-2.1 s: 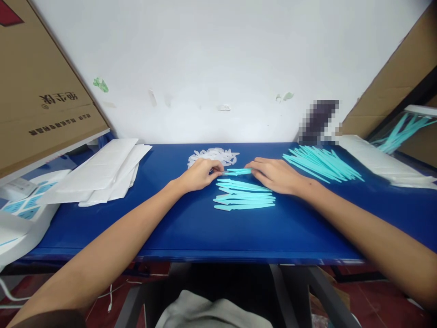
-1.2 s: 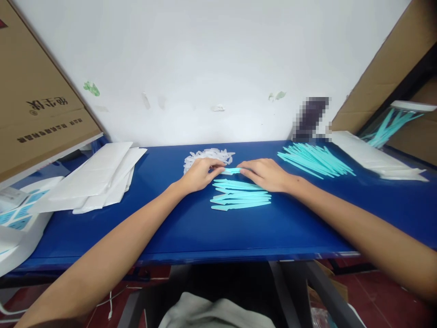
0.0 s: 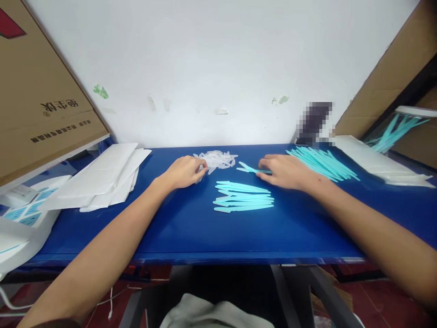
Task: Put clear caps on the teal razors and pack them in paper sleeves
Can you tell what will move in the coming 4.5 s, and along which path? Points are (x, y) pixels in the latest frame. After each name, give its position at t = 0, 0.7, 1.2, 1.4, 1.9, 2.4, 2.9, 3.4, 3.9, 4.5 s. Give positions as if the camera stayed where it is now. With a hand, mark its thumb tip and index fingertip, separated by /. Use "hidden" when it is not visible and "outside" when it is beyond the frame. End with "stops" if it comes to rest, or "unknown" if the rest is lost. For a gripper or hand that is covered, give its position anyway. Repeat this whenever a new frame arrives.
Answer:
pair of teal razors: (235, 184) (235, 184) (249, 182) (252, 183) (256, 150) (255, 149) (261, 147) (258, 151) (252, 156) (259, 151)
clear razor caps: hidden hidden (201, 179) (201, 180) (213, 178) (215, 172) (216, 172) (215, 173) (228, 168) (240, 169)
left hand: (205, 170)/(205, 172) (199, 167)/(203, 167) (195, 179)/(203, 178) (198, 181)/(203, 180) (210, 178)/(210, 181) (213, 168)/(216, 166) (212, 171)/(216, 171) (213, 173)/(210, 175) (228, 168)/(228, 171) (227, 170)/(238, 170)
right hand: (257, 172)/(261, 171) (243, 186)/(242, 187) (259, 187)/(261, 187) (264, 188)/(267, 188) (255, 159)/(259, 159) (255, 156)/(253, 154) (259, 155)/(255, 156) (254, 159)/(252, 161) (242, 167)/(242, 167) (241, 163)/(249, 168)

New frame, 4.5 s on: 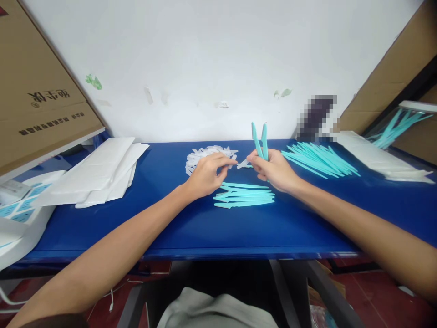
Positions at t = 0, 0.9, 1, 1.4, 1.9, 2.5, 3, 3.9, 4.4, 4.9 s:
pair of teal razors: (261, 146) (257, 150) (256, 152) (254, 152) (259, 144) (246, 167) (242, 173) stops
clear razor caps: (240, 164) (241, 170) (241, 172) (240, 172) (230, 172) stops
left hand: (228, 166)/(239, 165) (236, 176)/(238, 176) (237, 178)/(239, 178) (239, 176)/(238, 176) (228, 173)/(227, 174) (226, 175)/(226, 176) (229, 177)/(226, 176) (229, 178)/(228, 176) (224, 173)/(228, 174) (228, 178)/(231, 177)
right hand: (242, 158)/(250, 163) (239, 167)/(240, 165) (238, 169)/(241, 170) (238, 169)/(239, 165) (258, 151)/(254, 154) (253, 170)/(257, 176) (251, 174)/(255, 179) (251, 176)/(246, 179) (249, 177)/(247, 178) (247, 175)/(240, 168)

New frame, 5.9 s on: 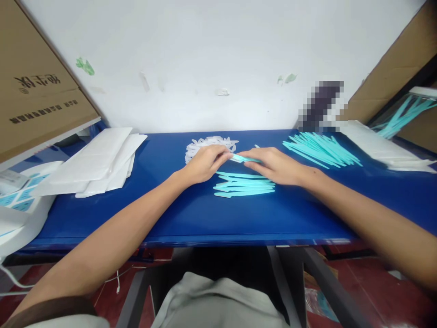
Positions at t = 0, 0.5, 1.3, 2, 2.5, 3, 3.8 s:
pair of teal razors: (242, 159) (258, 138) (253, 153) (249, 155) stops
clear razor caps: (231, 156) (248, 134) (245, 152) (238, 153) stops
left hand: (232, 155)/(228, 161) (219, 146)/(215, 151) (200, 136)/(188, 142) (202, 147)/(191, 151) (210, 151)/(203, 161) (213, 150)/(217, 147) (199, 145)/(201, 145)
right hand: (246, 164)/(232, 158) (258, 144)/(259, 150) (259, 155)/(259, 156) (254, 156)/(251, 154) (243, 174)/(244, 174) (240, 181)/(238, 177) (245, 171)/(248, 173)

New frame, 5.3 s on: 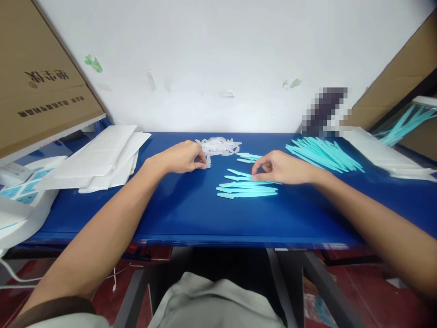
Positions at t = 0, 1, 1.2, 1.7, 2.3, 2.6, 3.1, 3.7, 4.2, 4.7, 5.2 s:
small bunch of teal razors: (243, 176) (251, 173) (253, 172) (254, 166) (256, 151) (257, 138) (267, 133) (261, 139) (255, 142) (250, 153) (247, 162)
clear razor caps: (208, 163) (219, 167) (219, 167) (221, 169) (224, 170) (225, 167) (219, 168) (222, 168) (225, 167) stops
left hand: (205, 167)/(205, 167) (220, 162)/(224, 160) (215, 161)/(221, 162) (212, 165)/(216, 168) (223, 171)/(226, 171) (223, 166)/(229, 166) (216, 171)/(217, 170) (221, 170)/(220, 171) (222, 168)/(228, 171) (222, 168)/(226, 170) (224, 168)/(229, 169)
right hand: (252, 181)/(254, 179) (263, 181)/(268, 180) (267, 182)/(272, 180) (266, 175)/(271, 175) (265, 156)/(265, 156) (265, 146)/(259, 142) (259, 145)/(261, 135) (254, 152)/(255, 142) (261, 145)/(260, 154) (259, 153)/(252, 152) (254, 163)/(247, 161)

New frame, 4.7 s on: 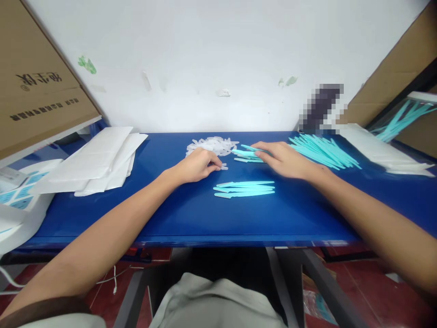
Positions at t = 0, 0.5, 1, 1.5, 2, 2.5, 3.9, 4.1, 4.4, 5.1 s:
small bunch of teal razors: (248, 152) (245, 161) (241, 162) (243, 159) (238, 162) (238, 163) (239, 159) (238, 158) (239, 157) (250, 146)
clear razor caps: (224, 167) (226, 165) (226, 164) (225, 162) (226, 164) (226, 164) (229, 156) (230, 156) (232, 152) (237, 143)
left hand: (219, 168)/(223, 170) (221, 167)/(227, 168) (224, 164)/(227, 166) (223, 163)/(226, 165) (222, 165)/(228, 166) (225, 165)/(229, 165) (230, 155)/(226, 163) (229, 154)/(220, 169) (235, 152)/(223, 169) (219, 144)/(218, 145)
right hand: (256, 152)/(249, 151) (251, 162)/(245, 160) (249, 164)/(244, 163) (253, 159)/(246, 157) (247, 163)/(242, 161) (246, 165)/(240, 161) (245, 165)/(235, 160) (244, 165)/(234, 163) (246, 165)/(236, 160) (257, 151)/(254, 152)

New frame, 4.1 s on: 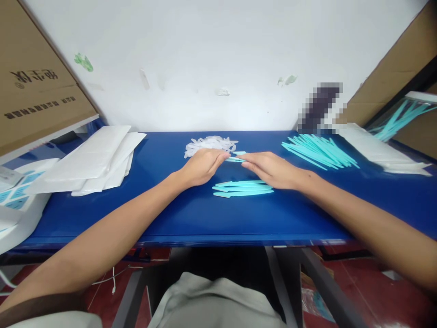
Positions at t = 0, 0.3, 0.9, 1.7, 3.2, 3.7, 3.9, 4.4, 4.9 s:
small bunch of teal razors: (237, 158) (238, 156) (249, 145) (247, 156) (243, 155) stops
small bunch of teal razors: (236, 184) (236, 184) (236, 184) (236, 184) (236, 178) (243, 172) (247, 167) (250, 144) (244, 147)
clear razor caps: (229, 156) (231, 152) (236, 143) (237, 156) (233, 155) stops
clear razor caps: hidden hidden hidden hidden (213, 164) (213, 165) (213, 165) (213, 168) (217, 172)
left hand: (228, 153)/(219, 169) (234, 152)/(223, 169) (218, 144)/(217, 145) (222, 160)/(226, 153) (207, 155)/(211, 156) (204, 161)/(213, 160) (203, 162)/(213, 165) (208, 167)/(214, 174) (216, 174)/(216, 175)
right hand: (243, 165)/(233, 162) (245, 164)/(235, 159) (257, 151)/(253, 152) (252, 160)/(254, 161) (243, 181)/(244, 182) (254, 172)/(256, 177) (256, 171)/(258, 174) (256, 151)/(256, 154) (251, 155)/(249, 156)

